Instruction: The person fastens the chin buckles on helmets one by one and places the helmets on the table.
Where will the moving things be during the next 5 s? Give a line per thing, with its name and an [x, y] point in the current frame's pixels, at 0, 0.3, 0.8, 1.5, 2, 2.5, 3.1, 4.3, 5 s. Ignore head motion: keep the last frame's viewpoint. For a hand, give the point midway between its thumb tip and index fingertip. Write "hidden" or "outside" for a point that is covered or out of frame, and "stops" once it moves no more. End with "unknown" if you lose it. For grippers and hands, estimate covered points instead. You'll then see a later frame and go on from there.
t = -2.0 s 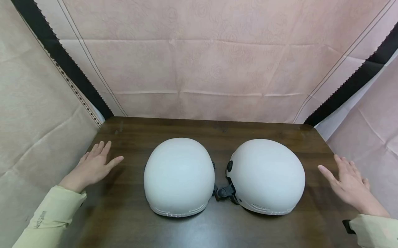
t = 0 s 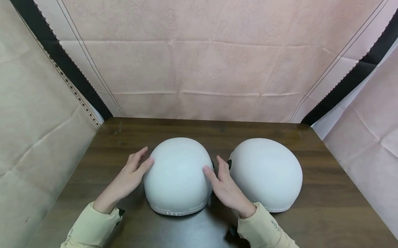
left hand: [149, 153] [153, 155] [155, 154] [156, 155] [156, 154] [160, 154] [161, 154] [163, 157] [163, 159]
right hand: [210, 160] [208, 162] [206, 163] [204, 162] stops

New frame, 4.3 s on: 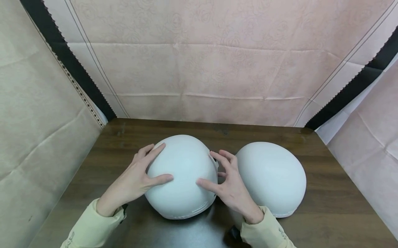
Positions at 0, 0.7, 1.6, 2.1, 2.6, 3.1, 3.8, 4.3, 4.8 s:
white helmet: [181, 177] [181, 176] [176, 176] [174, 175] [177, 174] [174, 174] stops
left hand: [167, 159] [166, 160] [157, 160] [154, 161] [155, 162] [151, 162] [156, 161] stops
right hand: [203, 165] [205, 165] [200, 172] [200, 171] [202, 170] [200, 169] [196, 172] [197, 169] [200, 164]

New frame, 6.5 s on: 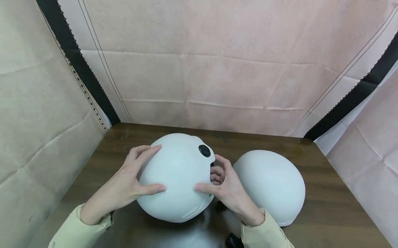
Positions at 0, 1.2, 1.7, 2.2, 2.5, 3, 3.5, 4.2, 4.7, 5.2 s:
white helmet: [175, 178] [176, 180] [179, 175] [175, 177] [173, 178] [167, 176] [166, 174] [171, 174] [168, 174] [164, 175]
left hand: [161, 166] [167, 169] [166, 169] [160, 171] [162, 167] [153, 165] [144, 164] [141, 163] [135, 159] [132, 156]
right hand: [204, 169] [202, 170] [200, 168] [191, 170] [182, 179] [190, 181] [198, 182] stops

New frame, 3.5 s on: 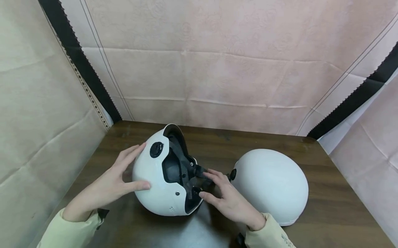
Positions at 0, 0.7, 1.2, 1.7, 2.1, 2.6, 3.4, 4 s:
left hand: [146, 163] [143, 162] [137, 158] [134, 155] [132, 156] [130, 154] [145, 153] [160, 163]
right hand: [200, 181] [201, 183] [199, 181] [200, 182] [201, 177] [206, 172] [209, 189] [224, 171]

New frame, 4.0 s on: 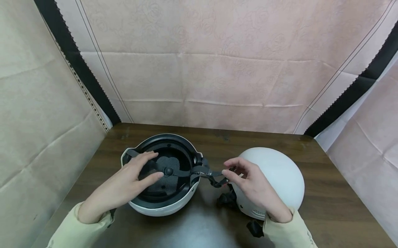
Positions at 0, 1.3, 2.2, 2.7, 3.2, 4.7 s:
left hand: [159, 163] [189, 156] [198, 155] [192, 161] [191, 164] [193, 165]
right hand: [222, 169] [213, 145] [193, 156] [194, 159] [192, 161] [195, 159]

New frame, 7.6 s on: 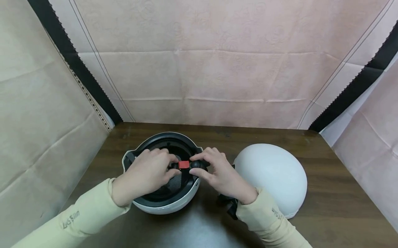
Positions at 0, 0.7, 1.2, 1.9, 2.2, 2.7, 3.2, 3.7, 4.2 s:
white helmet: [163, 174] [165, 173] [164, 172] [167, 176] [166, 176] [170, 174] [168, 178] [168, 179] [171, 180]
left hand: [178, 170] [154, 158] [134, 152] [133, 163] [133, 169] [143, 152] [197, 147] [192, 144] [181, 139]
right hand: [189, 167] [192, 167] [207, 156] [196, 168] [196, 166] [200, 164] [204, 162] [201, 163] [200, 164]

